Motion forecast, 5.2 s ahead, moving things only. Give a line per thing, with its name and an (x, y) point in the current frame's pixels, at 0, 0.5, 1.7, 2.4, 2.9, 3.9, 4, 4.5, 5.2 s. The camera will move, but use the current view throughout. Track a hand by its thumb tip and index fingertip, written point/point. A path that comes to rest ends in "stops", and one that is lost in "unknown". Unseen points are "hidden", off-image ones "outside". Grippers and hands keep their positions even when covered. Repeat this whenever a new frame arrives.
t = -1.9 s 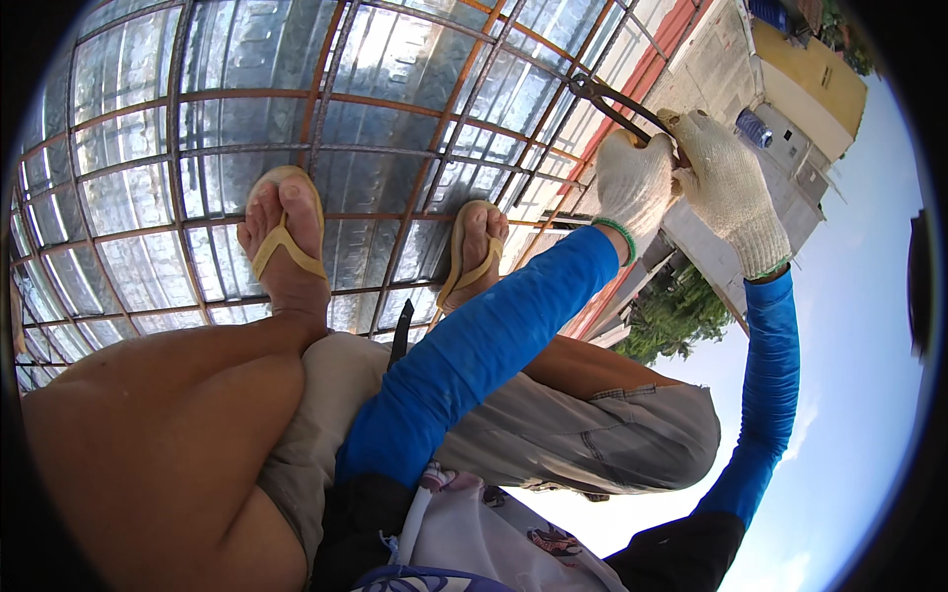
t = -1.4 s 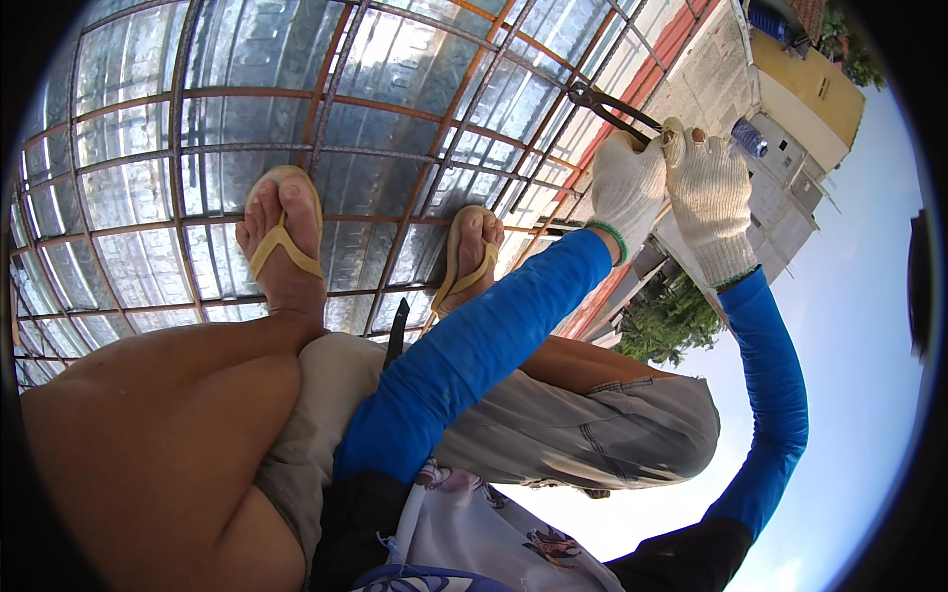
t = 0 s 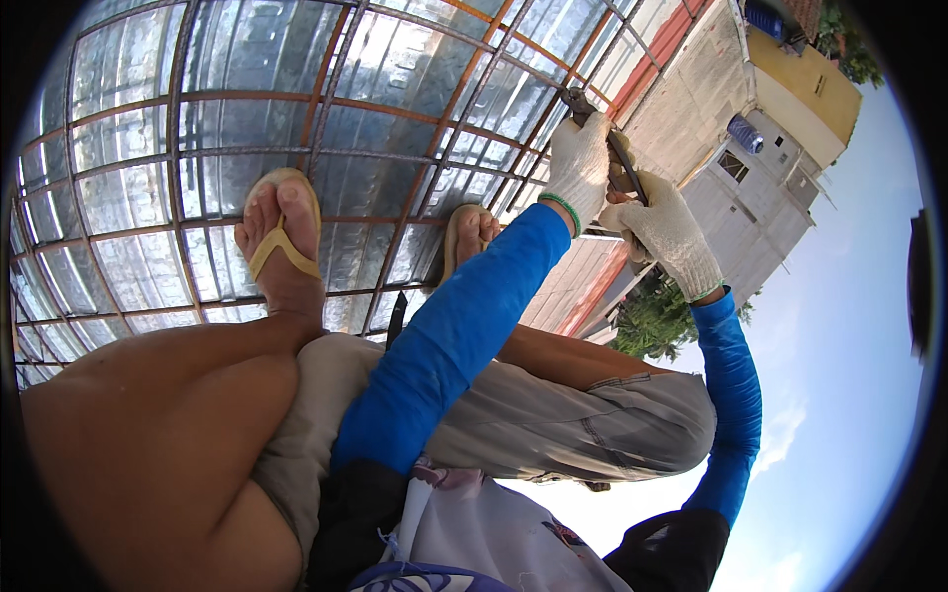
long-handled metal pincers: (610, 142) (619, 139) (593, 133) (595, 131) (592, 145) (617, 170) (626, 162) (612, 154) (609, 139)
left hand: (606, 117)/(610, 131) (598, 105)/(610, 128) (553, 105)/(556, 112) (546, 103)/(551, 106) (545, 99)/(550, 99) (541, 108)/(539, 110) (556, 121)/(551, 119) (594, 168)/(602, 173) (606, 158)/(607, 163)
right hand: (615, 200)/(620, 196) (636, 181)/(653, 174) (608, 194)/(617, 197) (606, 192)/(614, 212) (606, 187)/(585, 187) (630, 231)/(615, 212) (635, 225)/(623, 205) (635, 213)/(624, 206) (640, 185)/(644, 187)

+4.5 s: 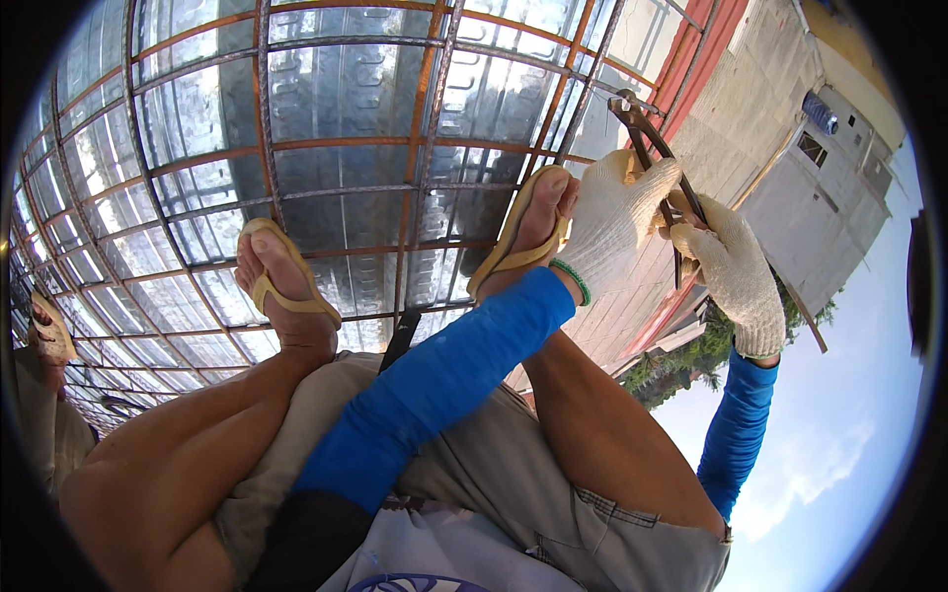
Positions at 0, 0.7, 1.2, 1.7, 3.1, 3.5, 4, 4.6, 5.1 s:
long-handled metal pincers: (653, 149) (643, 130) (631, 113) (631, 104) (638, 94) (634, 104) (639, 149) (642, 120) (630, 105)
left hand: (627, 171)/(647, 174) (640, 156)/(649, 162) (666, 131)/(670, 146) (663, 109)/(679, 104) (615, 89)/(654, 93) (585, 102)/(640, 111) (624, 111)/(658, 112) (636, 126)/(677, 164) (613, 116)/(669, 150)
right hand: (683, 229)/(674, 216) (683, 192)/(693, 192) (690, 186)/(696, 159) (696, 192)/(694, 149) (703, 158)/(701, 119) (706, 231)/(713, 187) (724, 252)/(740, 202) (717, 139)/(707, 98) (708, 117)/(689, 85)

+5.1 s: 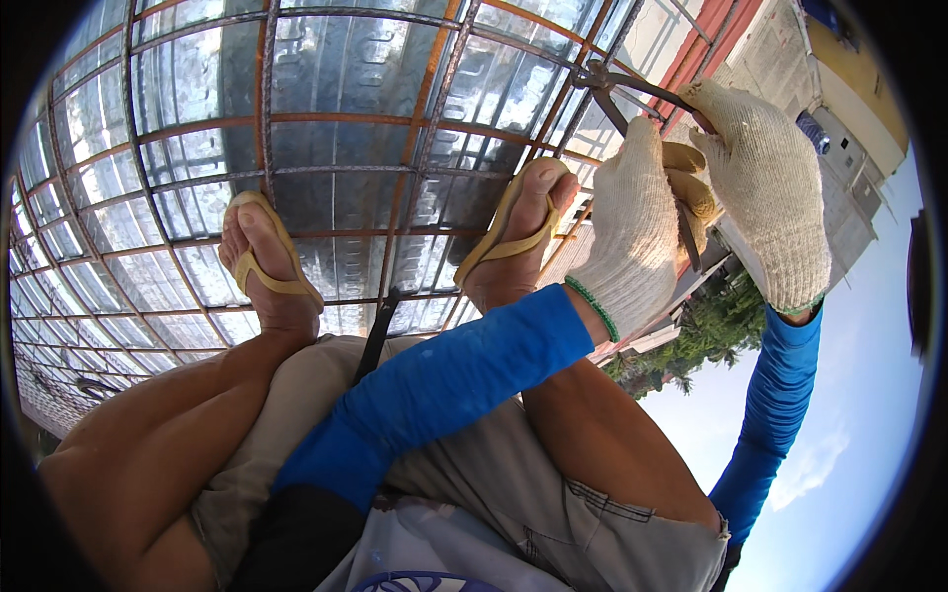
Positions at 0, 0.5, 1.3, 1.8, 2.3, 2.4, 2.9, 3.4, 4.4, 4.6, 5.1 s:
long-handled metal pincers: (634, 107) (634, 101) (641, 113) (635, 104) (640, 118) (642, 121) (631, 140) (686, 153) (569, 147) (598, 129) (613, 123)
left hand: (618, 115)/(669, 153) (607, 125)/(660, 146) (646, 163)/(657, 156) (662, 146)/(678, 190) (641, 156)/(642, 186) (619, 147)/(620, 164) (568, 86)/(561, 62) (578, 81)/(566, 53) (561, 45)/(550, 44) (561, 43)/(548, 39) (555, 42)/(541, 39)
right hand: (708, 126)/(693, 93) (696, 133)/(693, 98) (673, 207)/(696, 140) (690, 181)/(698, 147) (689, 181)/(680, 188) (681, 175)/(675, 186) (670, 186)/(649, 175) (715, 217)/(702, 206) (563, 213)/(574, 198) (580, 201)/(591, 196) (578, 199)/(596, 190)

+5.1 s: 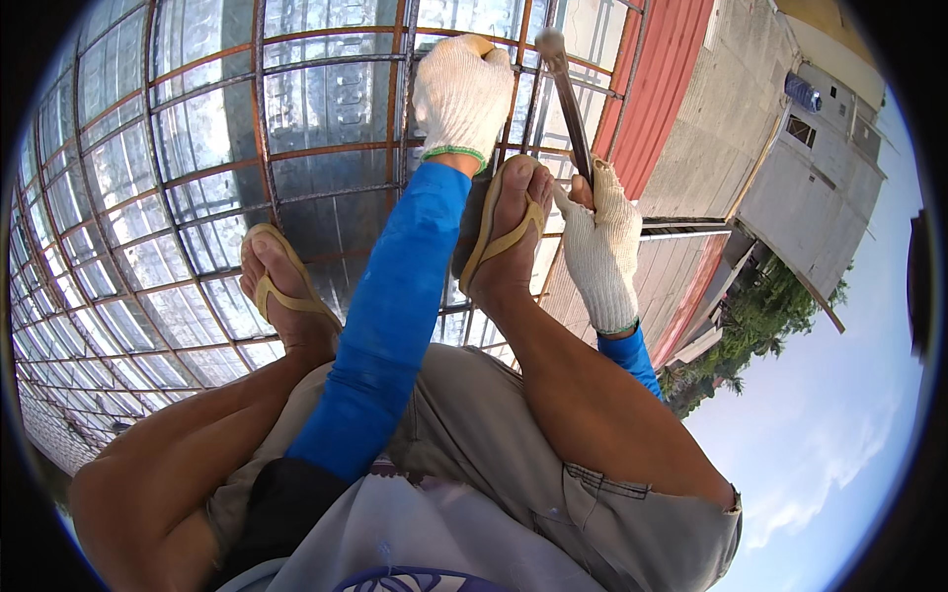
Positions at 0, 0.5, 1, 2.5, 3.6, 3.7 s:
long-handled metal pincers: (570, 108) (554, 131) (574, 165) (582, 137) hidden hidden
left hand: (501, 51)/(492, 53) (506, 51)/(492, 54) (462, 64)/(464, 56) (393, 58)/(399, 49) (310, 447)/(284, 447) (318, 452)/(287, 450)
right hand: (556, 185)/(572, 175) (546, 197)/(560, 190) (555, 233)/(550, 230) (547, 184)/(558, 160) outside outside

